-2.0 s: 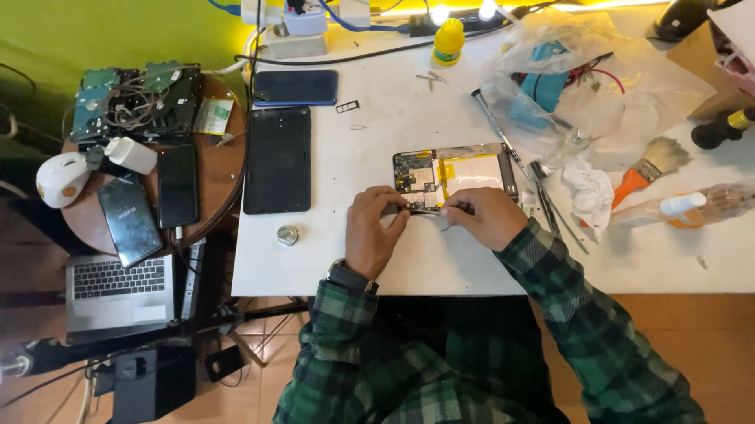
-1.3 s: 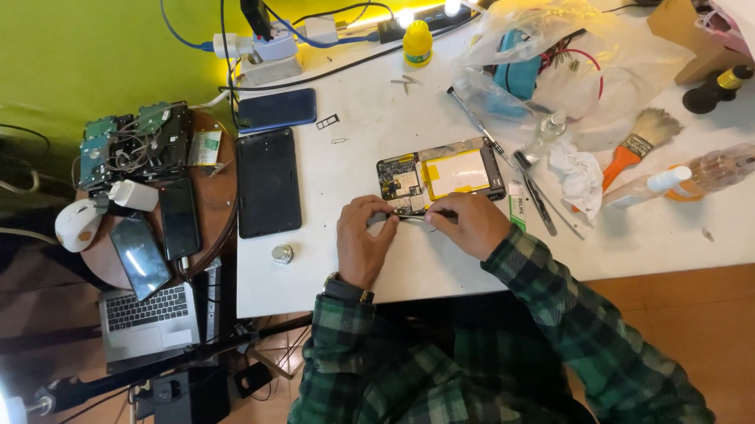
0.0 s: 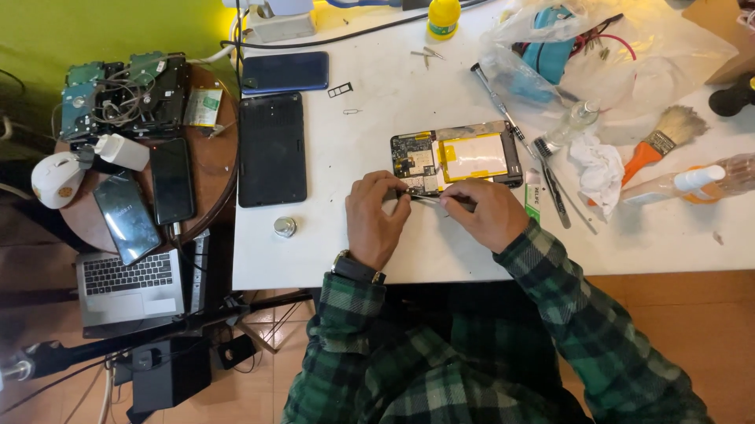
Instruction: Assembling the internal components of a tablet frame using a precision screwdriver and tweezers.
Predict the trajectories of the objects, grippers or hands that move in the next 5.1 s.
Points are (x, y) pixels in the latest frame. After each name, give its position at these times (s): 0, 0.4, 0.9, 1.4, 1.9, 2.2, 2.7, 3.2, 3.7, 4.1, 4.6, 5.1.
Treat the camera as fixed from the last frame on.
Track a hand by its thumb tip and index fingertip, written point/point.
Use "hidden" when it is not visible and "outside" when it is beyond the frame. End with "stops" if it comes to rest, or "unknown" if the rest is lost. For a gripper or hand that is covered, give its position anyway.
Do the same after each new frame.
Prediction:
metal tweezers: (442, 199) (463, 188) (458, 166) (461, 168) (465, 176) (452, 184) (456, 185) (453, 186) (452, 187) (452, 188) (451, 190) (464, 183)
left hand: (405, 198)/(405, 191) (405, 198)/(404, 192) (403, 194)/(403, 191) (404, 199)/(403, 194) (401, 192)/(400, 191) (401, 190)/(398, 189) (398, 189)/(398, 188) (397, 193)/(397, 188) (405, 222)/(405, 201) stops
right hand: (445, 200)/(444, 193) (470, 194)/(463, 178) (452, 182)/(477, 144) (458, 179)/(486, 139) (455, 180)/(450, 165) (437, 190)/(432, 181) (435, 191)/(435, 184) (435, 190)/(433, 186) (432, 192)/(432, 185) (433, 190)/(433, 184) (432, 192)/(430, 184) (443, 184)/(441, 179)

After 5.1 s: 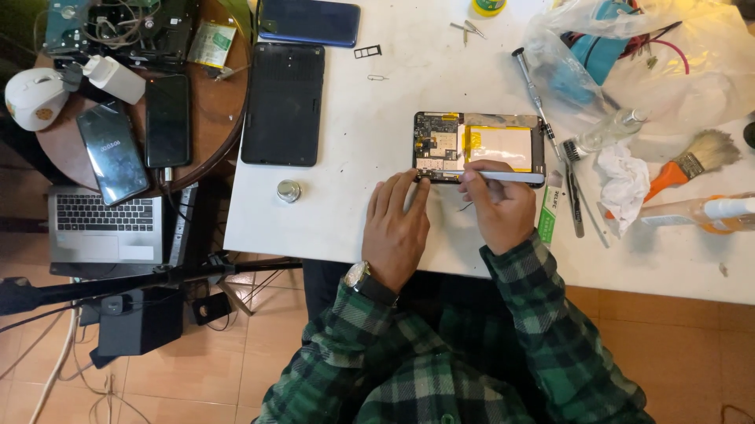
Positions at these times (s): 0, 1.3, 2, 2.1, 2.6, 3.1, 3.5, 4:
metal tweezers: (491, 175) (467, 185) stops
right hand: (469, 173)/(467, 167) (464, 186)/(461, 176) stops

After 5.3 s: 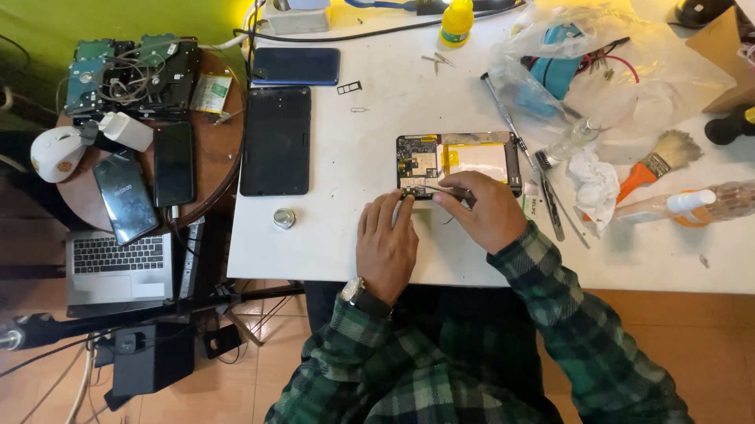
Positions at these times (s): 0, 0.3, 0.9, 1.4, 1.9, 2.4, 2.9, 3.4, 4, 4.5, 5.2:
metal tweezers: (453, 191) (422, 197) (430, 197) (424, 191) (428, 188) (428, 188) (423, 203) (435, 197) (446, 173) stops
left hand: (408, 223)/(410, 199) (408, 222)/(410, 200) (407, 221)/(409, 203) (407, 223)/(406, 201) (406, 219)/(409, 200) (407, 220)/(410, 199) (402, 221)/(402, 210) (396, 212)/(399, 200) (409, 192)/(407, 188) stops
right hand: (441, 194)/(443, 181) (421, 202)/(415, 190) (424, 197)/(422, 183) (421, 192)/(419, 179) (419, 190)/(419, 179) (422, 190)/(419, 179) (422, 202)/(418, 195) (426, 190)/(428, 180) (443, 177)/(444, 169) (441, 179)/(445, 170) (443, 177)/(440, 163)

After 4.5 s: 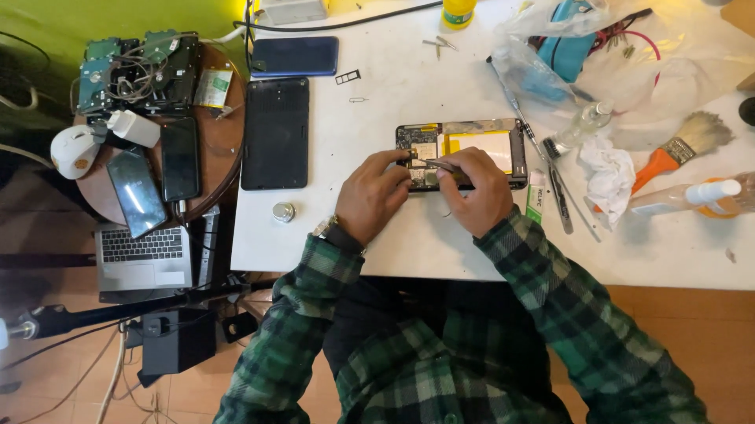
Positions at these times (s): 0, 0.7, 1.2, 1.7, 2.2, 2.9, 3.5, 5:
metal tweezers: (445, 166) (440, 163) (435, 166) (439, 184) stops
left hand: (408, 180)/(406, 178) (404, 180)/(403, 177) (398, 200)/(400, 185) (403, 204)/(401, 190) stops
right hand: (439, 171)/(443, 161) (439, 169)/(436, 154) (441, 173)/(437, 158) (436, 184)/(440, 177) (435, 184)/(440, 176) (436, 183)/(440, 178) (440, 181)/(444, 176) (433, 187)/(441, 177)

